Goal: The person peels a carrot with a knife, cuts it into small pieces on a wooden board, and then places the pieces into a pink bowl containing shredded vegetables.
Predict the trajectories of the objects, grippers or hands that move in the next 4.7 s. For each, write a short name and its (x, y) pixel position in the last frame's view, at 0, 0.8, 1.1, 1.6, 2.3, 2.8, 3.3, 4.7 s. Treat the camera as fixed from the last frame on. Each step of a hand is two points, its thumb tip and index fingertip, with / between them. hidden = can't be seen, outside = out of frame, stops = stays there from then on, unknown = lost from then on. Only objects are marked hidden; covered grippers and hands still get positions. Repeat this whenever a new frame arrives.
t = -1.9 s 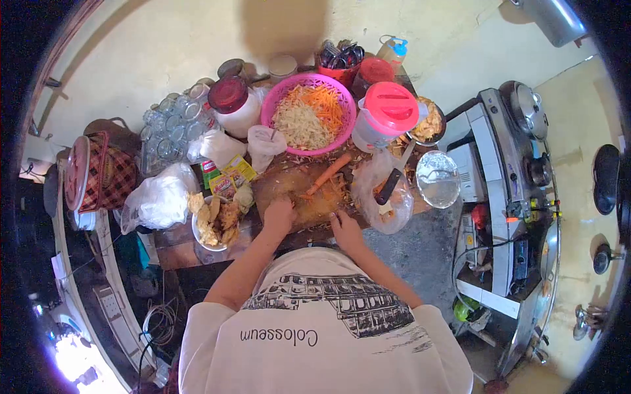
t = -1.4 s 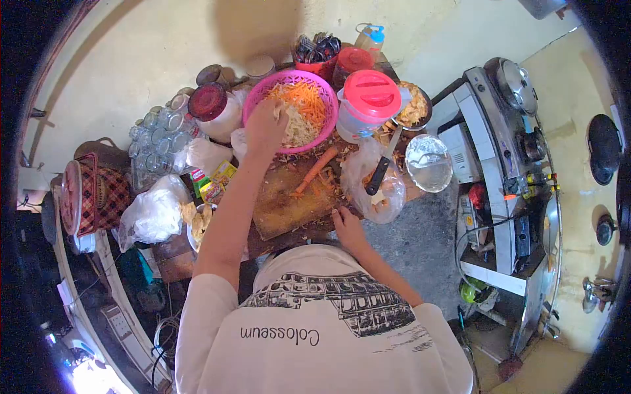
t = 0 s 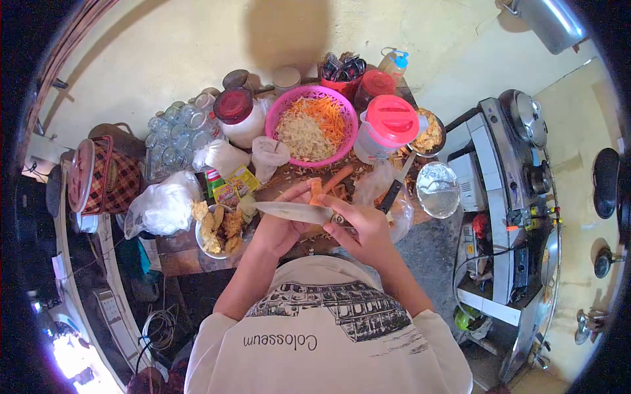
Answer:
short carrot piece: (315, 191) (331, 198) (332, 202) (335, 207) (336, 211) (340, 227) (348, 210) (343, 200)
large kitchen knife: (301, 213) (313, 221) (312, 227) (314, 230) (316, 227) (332, 200) (331, 222) (364, 190)
left hand: (300, 193)/(313, 182) (313, 201)/(335, 188) (316, 202)/(336, 192) (320, 212)/(336, 196) (323, 216)/(337, 204) (332, 222)/(342, 208) (333, 209)/(346, 195) (338, 197)/(345, 186)
right hand: (329, 227)/(327, 199) (342, 237)/(343, 207) (342, 242)/(342, 216) (342, 245)/(346, 218) (343, 241)/(350, 201) (355, 225)/(359, 198) (356, 241)/(367, 198) (377, 217)/(382, 189)

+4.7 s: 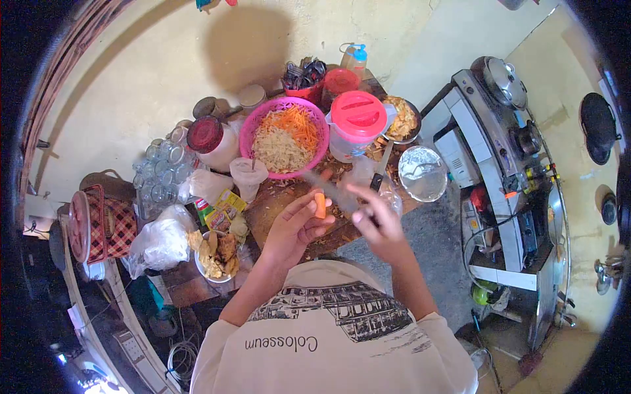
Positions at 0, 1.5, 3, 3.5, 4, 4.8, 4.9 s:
short carrot piece: (319, 205) (319, 215) (326, 222) (330, 227) (329, 220) stops
large kitchen knife: (333, 192) (299, 240) (302, 241) (331, 190) (309, 243) (305, 241) (304, 242)
left hand: (310, 204)/(318, 192) (304, 220)/(324, 204) (313, 225)/(325, 211) (320, 229)/(330, 214) (317, 222)/(325, 207) (313, 226)/(326, 212) (313, 227)/(326, 213)
right hand: (351, 216)/(351, 187) (332, 252)/(321, 220) (337, 249)/(336, 211) (351, 214)/(357, 192) (341, 255)/(340, 207) stops

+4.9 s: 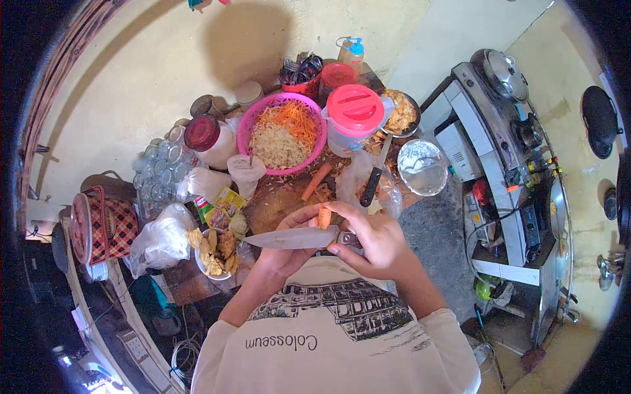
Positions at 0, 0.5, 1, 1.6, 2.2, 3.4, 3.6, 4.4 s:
large kitchen knife: (299, 238) (296, 239) (293, 238) (336, 169) (294, 239) (322, 186) (299, 229) (293, 253)
left hand: (308, 223)/(321, 208) (306, 223)/(315, 211) (309, 240)/(314, 221) (310, 233)/(305, 206) (306, 229)/(315, 200) (320, 228)/(322, 204) (313, 229)/(323, 200) (307, 222)/(313, 203)
right hand: (334, 248)/(335, 203) (328, 248)/(327, 207) (330, 248)/(325, 217) (356, 197)/(362, 177) (331, 246)/(325, 202) (338, 215)/(333, 195) (336, 240)/(329, 202) (332, 260)/(330, 217)

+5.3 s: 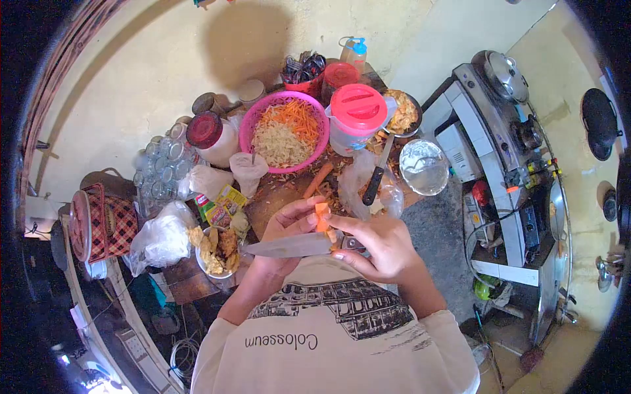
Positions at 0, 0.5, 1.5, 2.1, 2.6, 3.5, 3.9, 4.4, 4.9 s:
short carrot piece: (322, 217) (320, 215) (324, 224) (325, 226) (327, 229) (330, 225) (319, 208) stops
large kitchen knife: (296, 246) (295, 243) (297, 240) (298, 232) (298, 235) (310, 191) (355, 180) (303, 229) (301, 233)
left hand: (311, 219)/(318, 198) (308, 220)/(315, 199) (307, 224)/(315, 209) (303, 230)/(316, 212) (301, 227)/(318, 215) (320, 223)/(325, 210) (311, 208)/(318, 192) (312, 202)/(318, 187) (310, 207)/(316, 194)
right hand: (336, 256)/(333, 218) (334, 253)/(328, 225) (332, 252)/(330, 208) (333, 243)/(329, 213) (337, 244)/(328, 214) (337, 217)/(335, 196) (364, 194)/(366, 181) (334, 242)/(328, 209) (334, 245)/(329, 210)

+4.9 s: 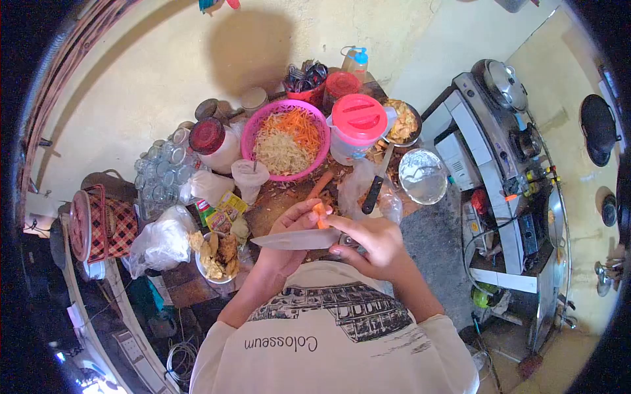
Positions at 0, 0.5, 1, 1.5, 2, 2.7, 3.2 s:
short carrot piece: (320, 215) (320, 217) (319, 217) (318, 217) (320, 220) (326, 226) (331, 244)
left hand: (311, 215)/(317, 202) (308, 215)/(314, 203) (309, 219)/(312, 206) (308, 220)/(314, 207) (308, 222)/(317, 208) (307, 226)/(318, 216) (322, 239)/(328, 225)

